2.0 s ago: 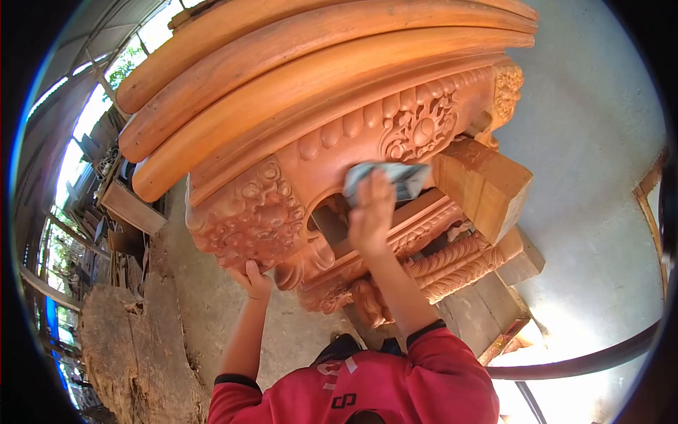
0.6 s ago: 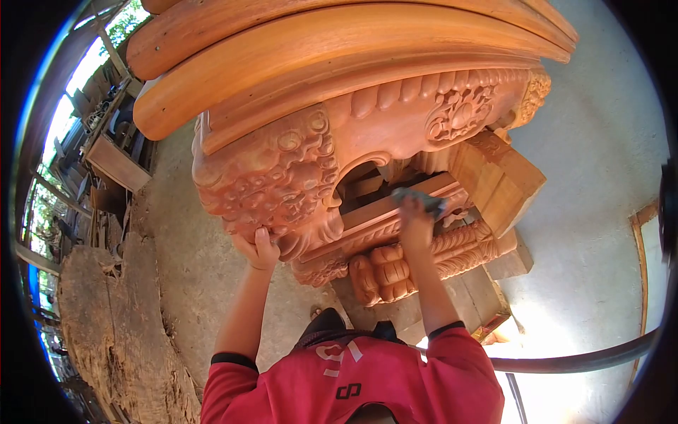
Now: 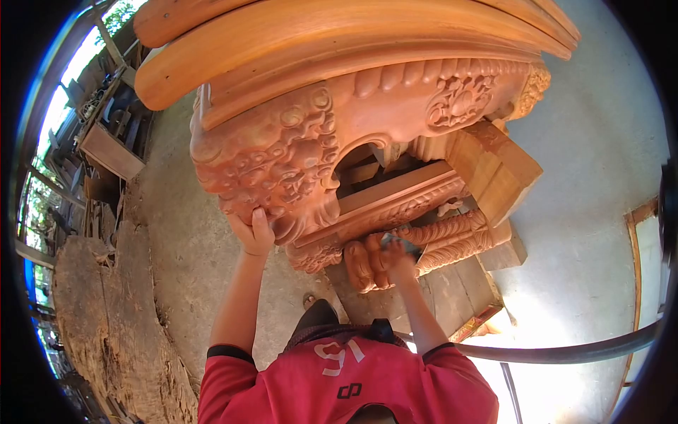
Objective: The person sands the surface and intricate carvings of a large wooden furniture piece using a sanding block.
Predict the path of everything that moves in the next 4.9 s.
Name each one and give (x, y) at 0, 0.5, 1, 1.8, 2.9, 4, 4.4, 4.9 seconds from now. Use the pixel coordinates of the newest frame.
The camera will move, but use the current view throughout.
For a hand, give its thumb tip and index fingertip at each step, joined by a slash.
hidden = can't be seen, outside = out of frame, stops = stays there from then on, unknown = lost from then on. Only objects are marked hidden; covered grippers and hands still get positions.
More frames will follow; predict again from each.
blue-grey folded sandpaper pad: (402, 245) (430, 258) (444, 260) (490, 245) (470, 238) (457, 217) (443, 214) (458, 215)
left hand: (256, 212)/(235, 187) (371, 298)/(358, 264) (397, 260)/(402, 235) (398, 258)/(399, 231) stops
right hand: (387, 253)/(388, 243) (415, 259)/(417, 253) (431, 263)/(434, 255) (476, 235)/(480, 232) (453, 239)/(458, 234) (447, 225)/(449, 222) (436, 229)/(438, 225) (446, 227)/(448, 222)

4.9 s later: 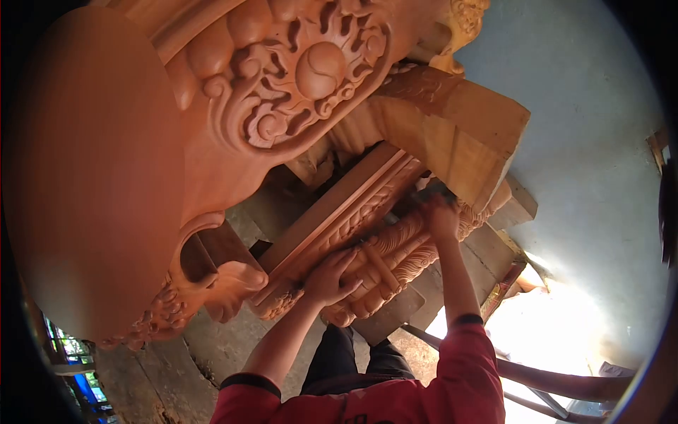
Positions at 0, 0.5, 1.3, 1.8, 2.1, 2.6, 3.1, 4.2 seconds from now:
blue-grey folded sandpaper pad: (434, 194) (412, 252) (390, 312) (325, 310) (259, 346) (90, 339) (75, 261) outside
left hand: (361, 281)/(354, 250) (359, 286)/(351, 249) (334, 334)/(325, 309) (274, 347)/(250, 328) (242, 350)/(218, 331) (191, 356)/(161, 327) (133, 365)/(87, 331) (123, 335)/(85, 327)
right hand: (424, 215)/(426, 206) (405, 270)/(403, 261) (402, 311)/(397, 311) (332, 320)/(334, 306) (283, 388)/(288, 348) (111, 347)/(96, 312) (93, 285)/(89, 248) outside

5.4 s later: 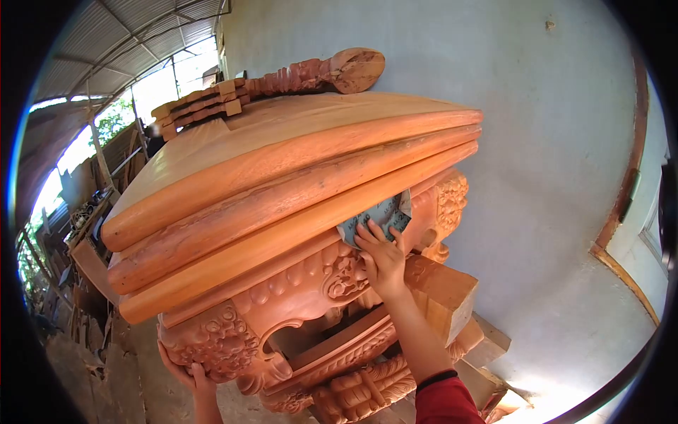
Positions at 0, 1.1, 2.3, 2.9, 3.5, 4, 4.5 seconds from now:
blue-grey folded sandpaper pad: (376, 222) (381, 273) (194, 414) (131, 256) (160, 234) (158, 291) (105, 180)
left hand: (190, 365)/(158, 338) (191, 360)/(159, 337) (196, 421)/(202, 414) (131, 268)/(133, 253) (165, 253)/(163, 233) (165, 309)/(155, 293) (102, 199)/(113, 200)
right hand: (375, 239)/(373, 222) (366, 293)/(365, 279) (242, 417)/(251, 395) (183, 363)/(198, 358) (183, 367)/(215, 360) (186, 368)/(216, 359) (203, 371)/(220, 357)

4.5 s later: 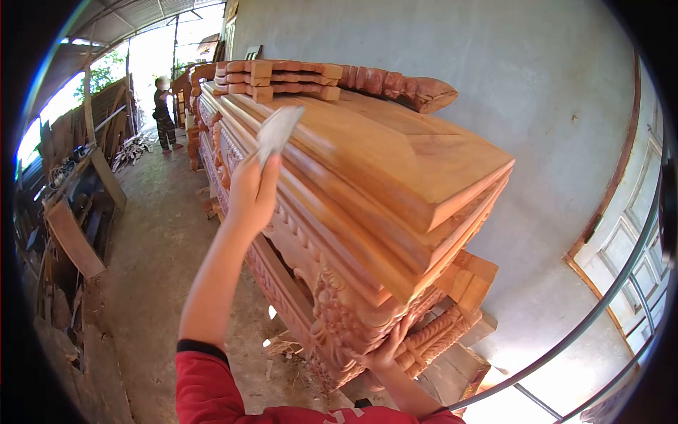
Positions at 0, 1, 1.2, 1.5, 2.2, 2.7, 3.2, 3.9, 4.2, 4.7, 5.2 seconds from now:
blue-grey folded sandpaper pad: (276, 131) (441, 162) (339, 116) (444, 166) (460, 181) (283, 167) (307, 277) (245, 192) (279, 227) (253, 190) (246, 190)
left hand: (276, 156)/(276, 161) (423, 171)/(396, 182) (334, 125)/(318, 131) (430, 176)/(399, 182) (443, 191)/(412, 205) (281, 188)/(274, 196) (316, 300)/(313, 276) (256, 203)/(253, 191) (275, 237)/(277, 219) (254, 202)/(251, 184) (252, 203)/(249, 188)
right hand: (345, 352)/(398, 324) (374, 345)/(395, 321) (384, 331)/(395, 313) (372, 343)/(393, 317) (353, 355)/(393, 326) (415, 348)/(440, 322) (383, 360)/(404, 332) (299, 317)/(326, 306) (286, 306)/(313, 296) (264, 290)/(291, 278) (250, 283)/(276, 267)

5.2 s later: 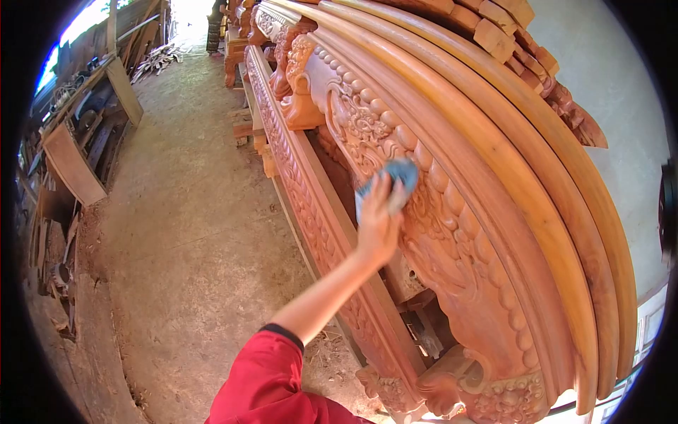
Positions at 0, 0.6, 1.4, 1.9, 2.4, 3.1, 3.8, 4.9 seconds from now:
blue-grey folded sandpaper pad: (391, 183) (357, 349) (385, 381) (410, 341) (401, 323) (425, 345) (397, 313) (376, 294)
left hand: (399, 210)/(400, 182) (348, 366)/(348, 349) (347, 376)/(356, 360) (334, 222)/(336, 189) (329, 237)/(343, 198) (327, 234)/(344, 197) (326, 231)/(343, 199) (354, 302)/(357, 296)
right hand: (424, 386)/(457, 355) outside (402, 400)/(405, 387) (394, 357)/(400, 350) (386, 331)/(395, 325) (403, 345)/(413, 333) (382, 316)/(391, 311) (392, 290)/(388, 289)

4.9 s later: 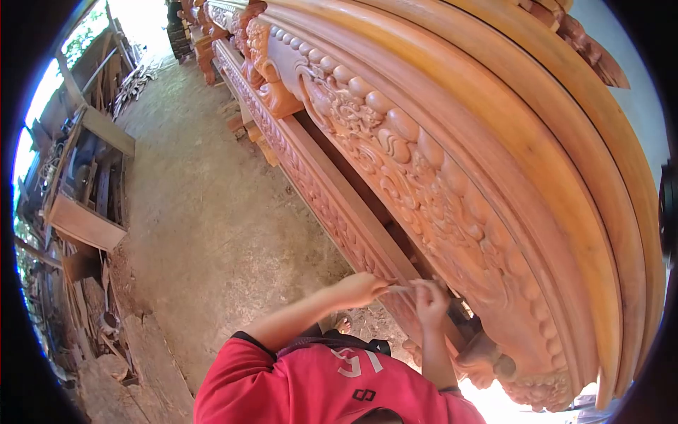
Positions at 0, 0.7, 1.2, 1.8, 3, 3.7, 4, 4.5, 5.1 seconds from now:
blue-grey folded sandpaper pad: (405, 287) (334, 171) (307, 138) (299, 121) (311, 164) (226, 198) (203, 171) (233, 46) (258, 26)
left hand: (383, 300)/(386, 290) (325, 195)/(335, 181) (305, 153)/(313, 144) (295, 135)/(300, 130) (313, 182)/(313, 168) (234, 209)/(240, 207) (210, 184)/(216, 188) (237, 61)/(236, 47) (257, 41)/(260, 25)
right hand: (420, 284)/(416, 282) (427, 278)/(429, 279) (429, 276)/(433, 277) (433, 283)/(437, 289) (431, 277)/(434, 279) (429, 281)/(429, 288) (431, 280)/(431, 282) (379, 216)/(384, 219) (352, 188)/(359, 198)

